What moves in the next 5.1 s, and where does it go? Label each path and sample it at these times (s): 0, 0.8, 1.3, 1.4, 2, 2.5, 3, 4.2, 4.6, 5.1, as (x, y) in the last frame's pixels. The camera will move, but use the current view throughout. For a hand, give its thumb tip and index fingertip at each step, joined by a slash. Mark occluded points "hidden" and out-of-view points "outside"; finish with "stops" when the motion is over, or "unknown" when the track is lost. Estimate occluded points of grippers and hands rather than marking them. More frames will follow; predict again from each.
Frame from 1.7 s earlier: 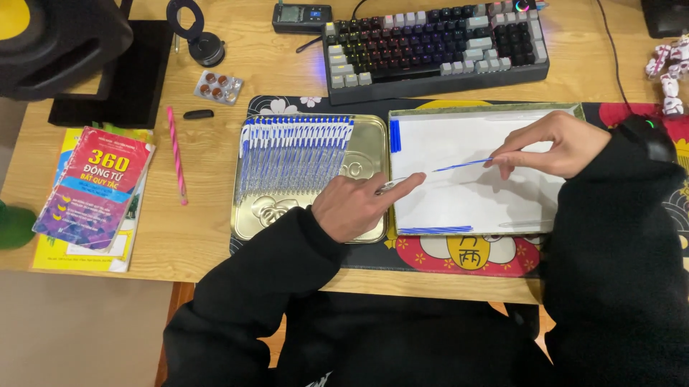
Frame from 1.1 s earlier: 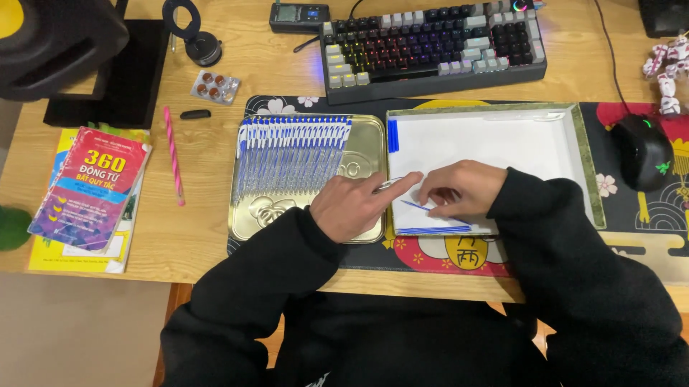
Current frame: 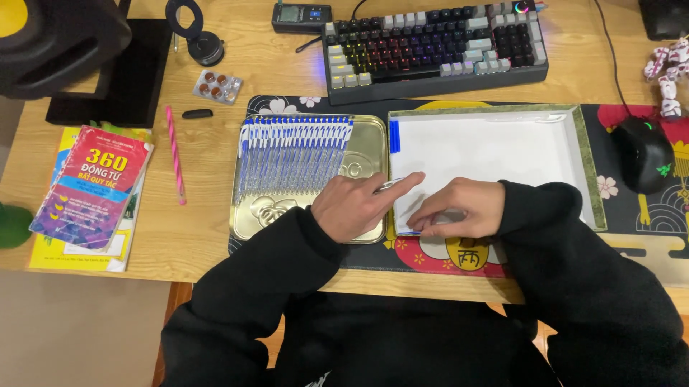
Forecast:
clear pen barrel with white clip: (385, 185) (385, 191) (378, 185) (376, 183) (378, 179) (382, 187) (384, 186) (426, 174) (491, 143) (513, 124)
small clear pen part: hidden hidden (409, 195) (407, 196) (471, 142) (534, 160) (572, 200) hidden hidden hidden
left hand: (391, 195)/(422, 173) (391, 199)/(424, 178) (389, 185)/(409, 183) (391, 185)/(407, 185) (378, 185)/(406, 177) (382, 189)/(411, 179) (391, 190)/(412, 179) (377, 184)/(418, 161) (388, 190)/(408, 178) (386, 193)/(406, 180)
right hand: (422, 236)/(410, 230) (423, 202)/(411, 197) (413, 200)/(406, 204) (412, 201)/(405, 206) (477, 149)/(477, 143) (544, 169)/(542, 163) (577, 205)/(575, 196) (458, 165)/(455, 156) (527, 139)/(527, 134) (543, 126)/(549, 124)

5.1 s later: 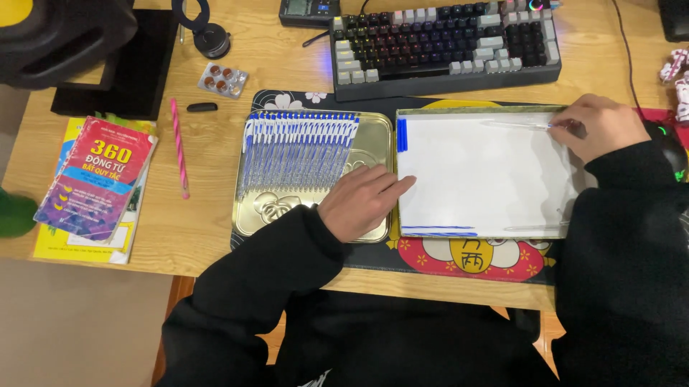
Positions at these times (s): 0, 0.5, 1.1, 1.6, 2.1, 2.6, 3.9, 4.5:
clear pen barrel with white clip: (521, 125) (531, 125) (535, 123) (531, 125) (523, 128) (527, 122) stops
left hand: (390, 192)/(410, 179) (393, 193)/(408, 179) (391, 193)/(406, 179) (342, 157)/(352, 164) (337, 158)/(345, 160) (340, 161)/(347, 158) (344, 164)/(354, 144) (346, 164)/(357, 140)
right hand: (552, 128)/(558, 126) (567, 125)/(574, 127) (568, 128)/(579, 125) (564, 114)/(573, 121) (543, 131)/(558, 137) (548, 125)/(561, 137) (555, 130)/(556, 124) (553, 132)/(555, 129)

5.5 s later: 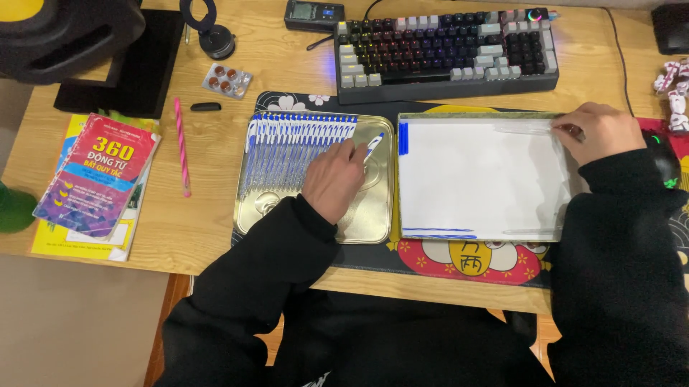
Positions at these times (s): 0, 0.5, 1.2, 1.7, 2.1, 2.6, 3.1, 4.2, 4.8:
clear pen barrel with white clip: (364, 158) (369, 161) (413, 173) stops
left hand: (346, 164)/(359, 149) (364, 167)/(366, 156) (404, 184)/(424, 163) (400, 183)/(421, 160) (402, 183)/(420, 160) (402, 187)/(421, 166) (402, 186)/(420, 165) (400, 187)/(417, 166) (400, 190)/(418, 170)
right hand: (559, 128)/(558, 127) (560, 122)/(567, 124) (409, 220)/(405, 213) (401, 224)/(403, 221) (406, 222)/(408, 221) (403, 220)/(407, 219) (407, 219)/(413, 225) (411, 218)/(421, 234) (405, 220)/(420, 231)

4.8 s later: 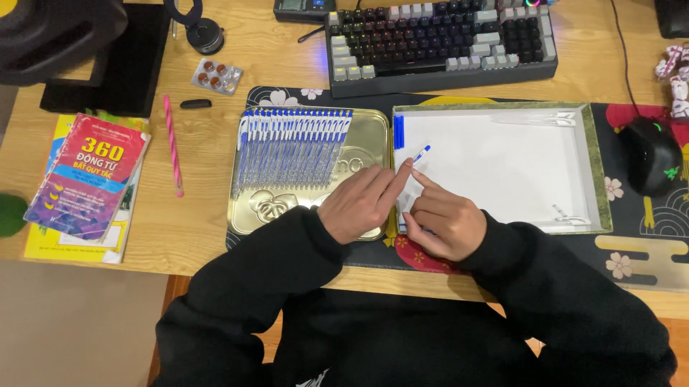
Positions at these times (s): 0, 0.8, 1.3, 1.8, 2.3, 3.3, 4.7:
clear pen barrel with white clip: (407, 169) (414, 168) (415, 184) (413, 174) (406, 166) (408, 170) (405, 173)
blue pen plunger: (427, 148) (443, 150) (451, 158) (458, 165) (484, 136) (432, 160) (424, 145)
blue ink refill: hidden hidden hidden hidden (430, 159) (424, 166) (418, 170)
left hand: (395, 187)/(413, 166) (397, 184)/(419, 160) (402, 187)/(431, 169) (391, 180)/(414, 161) (375, 177)/(399, 163) (389, 181)/(407, 165) (390, 184)/(406, 168)
right hand: (401, 218)/(417, 228) (446, 170)/(451, 212) (452, 161)/(448, 205) (472, 149)/(459, 184) (506, 129)/(488, 147) (442, 170)/(446, 145) (429, 187)/(426, 160)

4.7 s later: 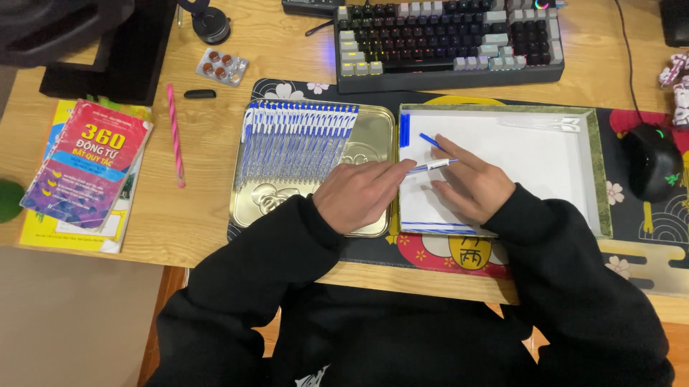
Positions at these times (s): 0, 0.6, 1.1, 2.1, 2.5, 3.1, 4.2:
blue pen plunger: (432, 142) (422, 141) (413, 138) (405, 124) (404, 124) (413, 125) (413, 125)
blue ink refill: (425, 167) (423, 169) (424, 173) (421, 174) (420, 174) (417, 170) (410, 172)
left hand: (397, 180)/(414, 164) (397, 180)/(412, 164) (398, 184)/(417, 167) (400, 184)/(417, 166) (398, 183)/(417, 166) (393, 177)/(411, 164) (392, 177)/(428, 165)
right hand: (433, 185)/(432, 157) (426, 194)/(428, 173) (422, 199)/(414, 153) (419, 179)/(408, 139) (421, 179)/(407, 138) (426, 182)/(416, 149) (449, 169)/(439, 166)

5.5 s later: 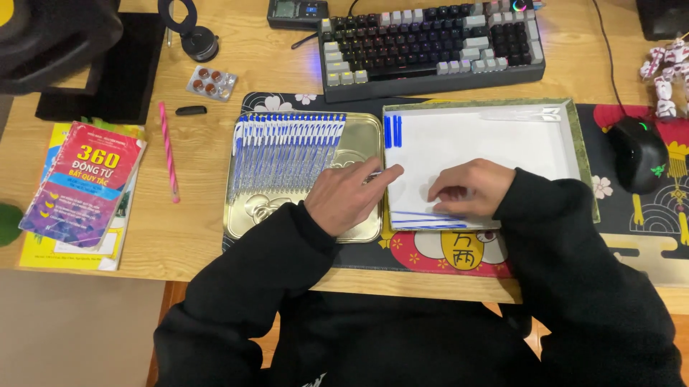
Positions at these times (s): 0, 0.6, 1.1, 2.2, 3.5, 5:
small clear pen part: hidden hidden (405, 192) (505, 142) (549, 176) hidden
left hand: (381, 183)/(405, 165) (379, 183)/(406, 167) (393, 185)/(400, 189) (376, 184)/(399, 173) (398, 191)/(397, 174) (398, 191)/(396, 178)
right hand: (436, 206)/(431, 198) (415, 216)/(412, 212) (406, 198)/(399, 187) (515, 148)/(516, 140) (549, 180)/(558, 176) (452, 200)/(449, 195)

